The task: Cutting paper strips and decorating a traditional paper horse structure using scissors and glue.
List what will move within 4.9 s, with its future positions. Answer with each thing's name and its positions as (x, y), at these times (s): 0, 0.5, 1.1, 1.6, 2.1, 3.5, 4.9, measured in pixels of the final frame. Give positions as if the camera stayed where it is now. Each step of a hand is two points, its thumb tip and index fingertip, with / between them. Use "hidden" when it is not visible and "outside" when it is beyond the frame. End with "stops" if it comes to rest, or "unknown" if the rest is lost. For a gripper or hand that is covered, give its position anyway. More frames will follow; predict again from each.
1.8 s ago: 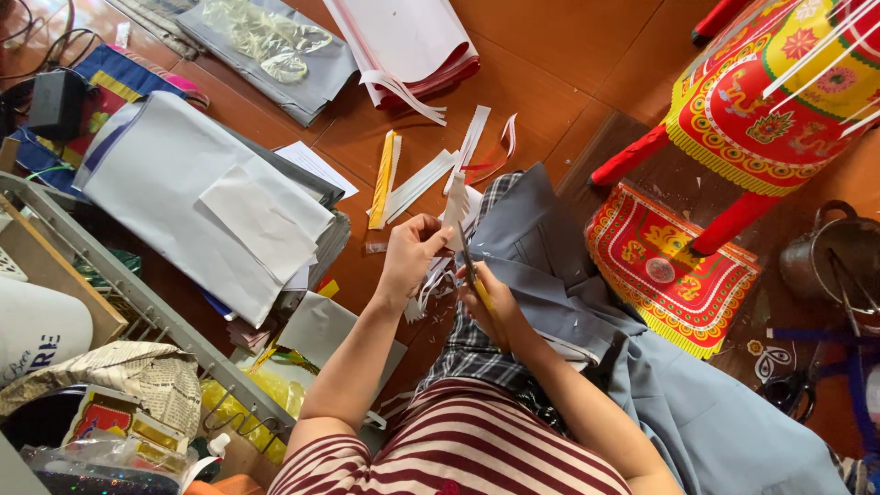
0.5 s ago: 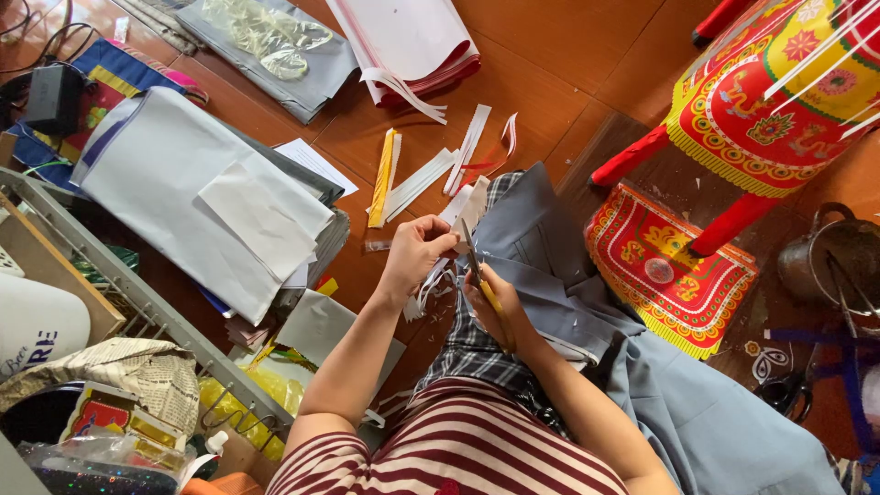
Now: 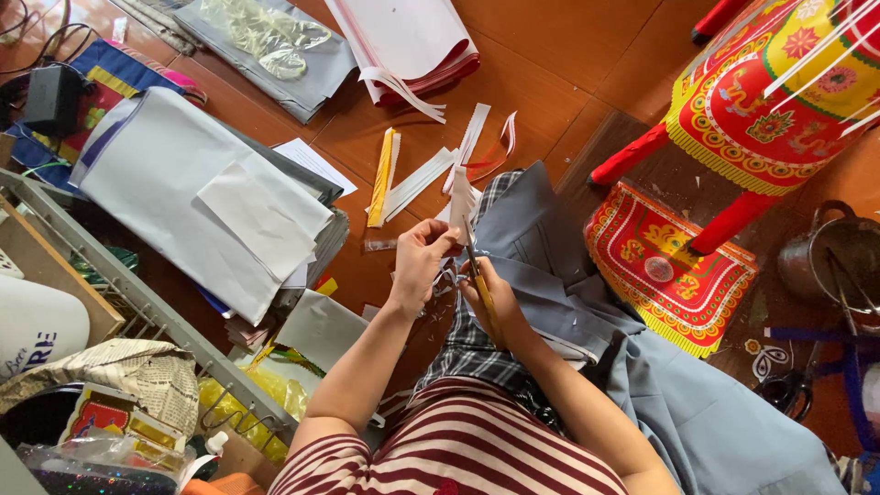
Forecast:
yellow-handled scissors: (476, 269) (477, 271) (477, 271) (475, 271) (476, 267) (475, 267) (473, 242)
white serrated paper cutout: (461, 201) (462, 201) (468, 205) (454, 200) (464, 203) (461, 205) (445, 224)
right hand: (462, 283)/(464, 272) (465, 283)/(462, 274) (462, 282)/(464, 283) (462, 280)/(465, 269) (464, 277)/(467, 272) (465, 280)/(465, 273) (446, 263)/(455, 228)

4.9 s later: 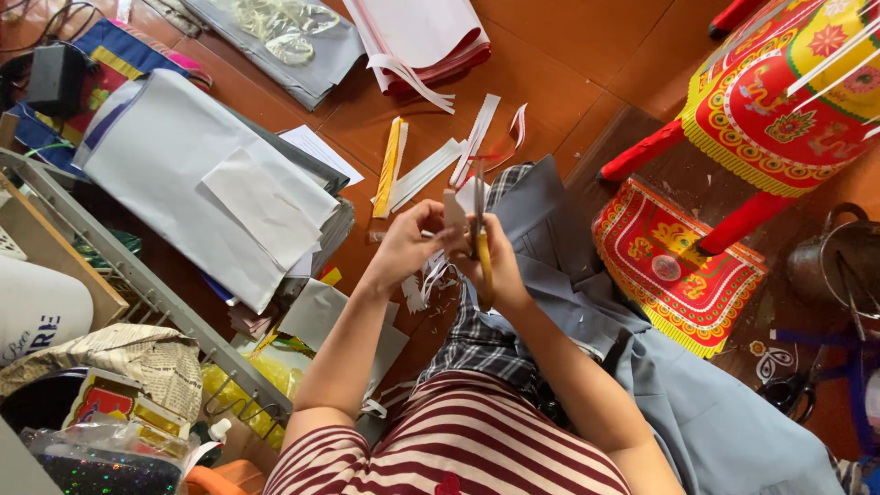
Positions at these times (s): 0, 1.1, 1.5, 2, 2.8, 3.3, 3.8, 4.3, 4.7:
yellow-handled scissors: (481, 234) (457, 260) (469, 252) (467, 255) (464, 258) (474, 253) (469, 258) (470, 259) (467, 275)
white serrated paper cutout: (454, 214) (421, 189) (448, 203) (443, 203) (464, 206) (480, 215) (470, 223) (469, 222) (434, 211)
left hand: (464, 235)/(456, 220) (416, 184)/(408, 191) (445, 203)/(437, 205) (447, 197)/(438, 201) (440, 196)/(436, 202) (458, 209)/(454, 211) (452, 208)/(445, 210) (451, 206)/(443, 209) (417, 188)/(412, 180)
right hand: (453, 254)/(464, 219) (440, 274)/(440, 255) (457, 261)/(457, 255) (453, 271)/(449, 257) (453, 273)/(451, 256) (464, 266)/(461, 255) (457, 272)/(454, 258) (460, 276)/(456, 267) (461, 297)/(460, 287)

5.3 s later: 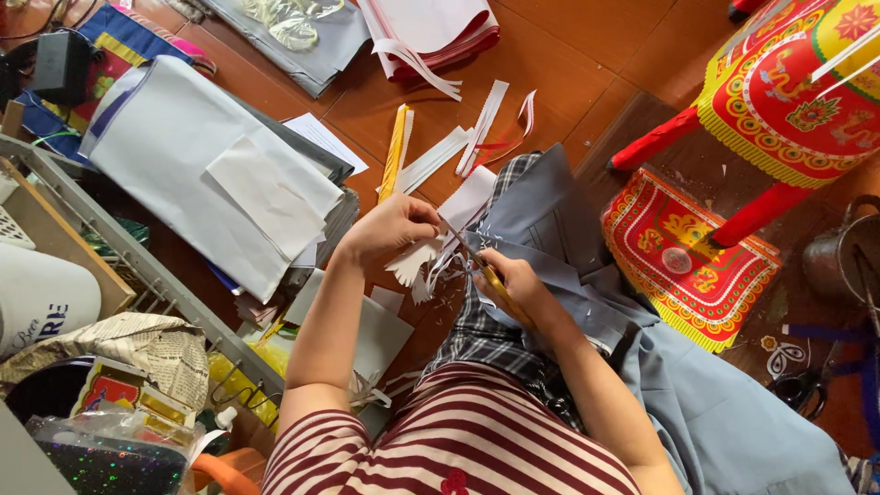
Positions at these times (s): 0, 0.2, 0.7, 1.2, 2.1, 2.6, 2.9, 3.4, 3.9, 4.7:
yellow-handled scissors: (484, 269) (483, 271) (484, 271) (485, 262) (863, 377) (857, 370) (855, 395) (847, 407) (840, 419) (840, 419)
white serrated paper cutout: (414, 257) (411, 261) (420, 260) (424, 268) (521, 297) (665, 278) (680, 277) (665, 260) (668, 251) (670, 266)
left hand: (434, 236)/(446, 233) (432, 241)/(445, 238) (440, 241)/(452, 240) (449, 245)/(450, 242) (549, 306)/(540, 308) (686, 257)/(680, 263) (695, 245)/(705, 266) (671, 226)/(693, 243) (676, 236)/(689, 230) (706, 254)/(695, 276)
right hand: (474, 280)/(474, 269) (476, 281)/(474, 274) (479, 284)/(478, 275) (481, 279)/(479, 267) (826, 383)/(838, 373) (851, 392)/(852, 369) (848, 416)/(847, 403) (867, 414)/outside (790, 441)/(761, 403) (676, 256)/(680, 259)

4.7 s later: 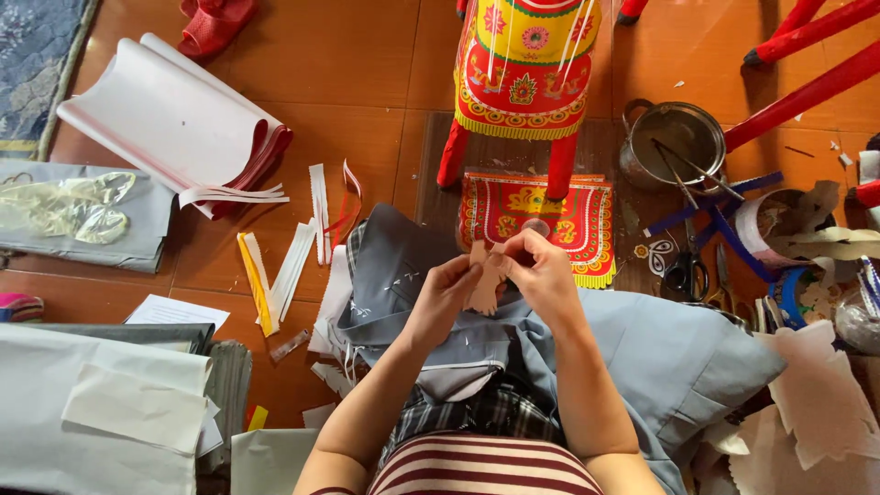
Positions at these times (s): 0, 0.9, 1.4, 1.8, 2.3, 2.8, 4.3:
white serrated paper cutout: (484, 278) (472, 294) (466, 280) (458, 291) (425, 306) (413, 290) (505, 244)
left hand: (495, 259)/(498, 281) (475, 273)/(472, 275) (464, 269)/(456, 259) (464, 293)/(470, 274) (392, 297)/(399, 292) (421, 304)/(408, 301) (508, 251)/(511, 243)
right hand: (490, 261)/(496, 261) (480, 270)/(481, 267) (480, 264)/(477, 266) (451, 278)/(454, 281) (427, 288)/(429, 295) (413, 299)/(413, 293) (591, 189)/(584, 173)

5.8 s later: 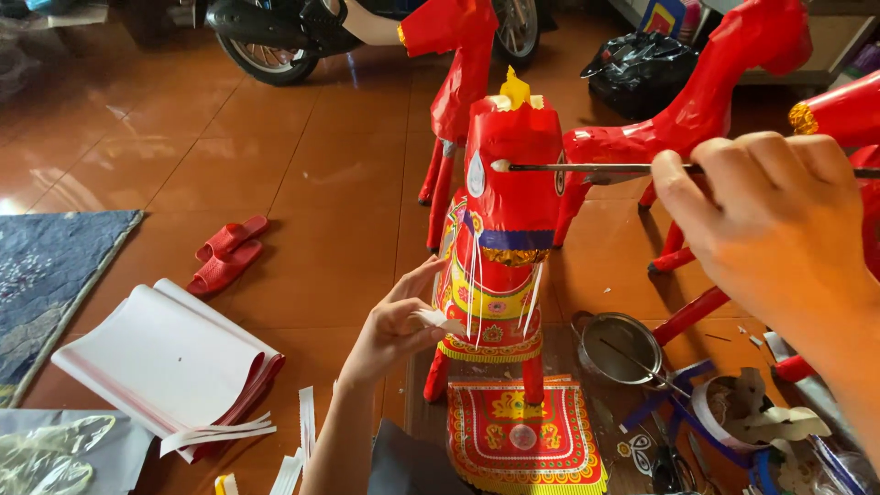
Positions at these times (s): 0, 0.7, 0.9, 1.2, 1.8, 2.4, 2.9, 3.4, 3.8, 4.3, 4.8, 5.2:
white serrated paper cutout: (440, 322) (470, 265) (481, 250) (481, 265) (528, 328) (529, 315) (532, 314) (533, 318) (492, 320) (542, 311) (532, 159) (525, 164)
long thin glue brush: (626, 168) (642, 173) (648, 170) (627, 158) (609, 222) (596, 164) (574, 206) (608, 175) (636, 351) hidden hidden hidden
left hand: (445, 328)/(444, 331) (479, 274)/(466, 271) (482, 255)/(473, 249) (477, 267)/(473, 270) (509, 332)/(501, 333) (515, 320)/(504, 322) (519, 319)/(506, 322) (519, 322)/(539, 318) (490, 335)/(484, 328) (540, 325)/(545, 301) (517, 164)/(517, 133) (509, 171)/(512, 140)
right hand: (686, 156)/(668, 162) (774, 195)/(716, 171) (748, 184)/(728, 168) (695, 185)/(680, 162) (664, 237)/(643, 218) (645, 173)/(639, 160) (651, 206)/(624, 202) (663, 211)/(649, 191) (660, 366)/(655, 365) (556, 338)/(549, 318) (549, 165)/(555, 139) (541, 174)/(537, 147)

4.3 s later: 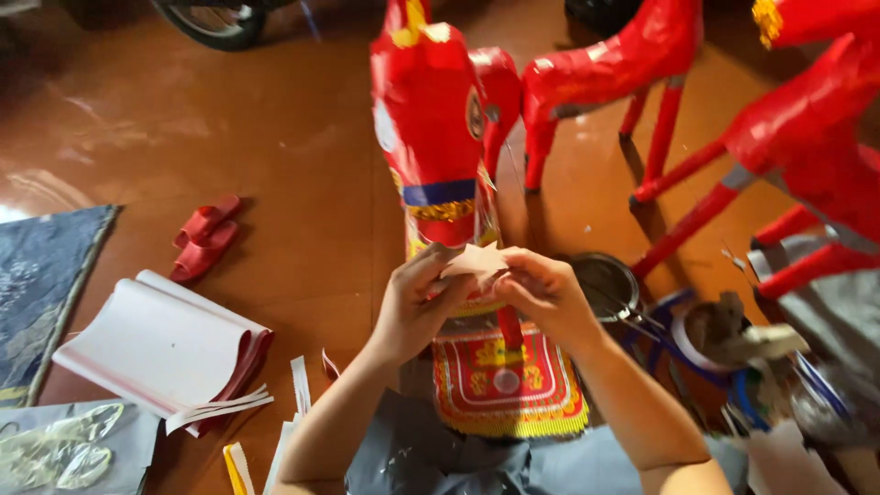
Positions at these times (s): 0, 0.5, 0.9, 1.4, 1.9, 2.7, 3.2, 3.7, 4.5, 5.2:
white serrated paper cutout: (476, 263) (426, 102) (430, 107) (433, 109) (433, 109) (433, 109) hidden hidden hidden hidden
pale notched paper sheet: (795, 465) (795, 465) (795, 465) (795, 465) (795, 465) (795, 465) (795, 465) outside outside outside
left hand: (469, 278)/(472, 253) (415, 109)/(406, 73) (418, 118)/(414, 82) (393, 175)/(417, 143) (386, 194)/(411, 158) (413, 212)/(414, 165) (347, 240)/(333, 224) (423, 347)/(432, 368) (472, 364)/(474, 370) (474, 370)/(477, 373)
right hand: (495, 287)/(488, 268) (445, 105)/(443, 74) (449, 117)/(437, 86) (490, 156)/(456, 138) (501, 146)/(468, 126) (483, 175)/(467, 149) (588, 324)/(589, 326) (756, 463)/(747, 448) (780, 484)/(786, 470) outside

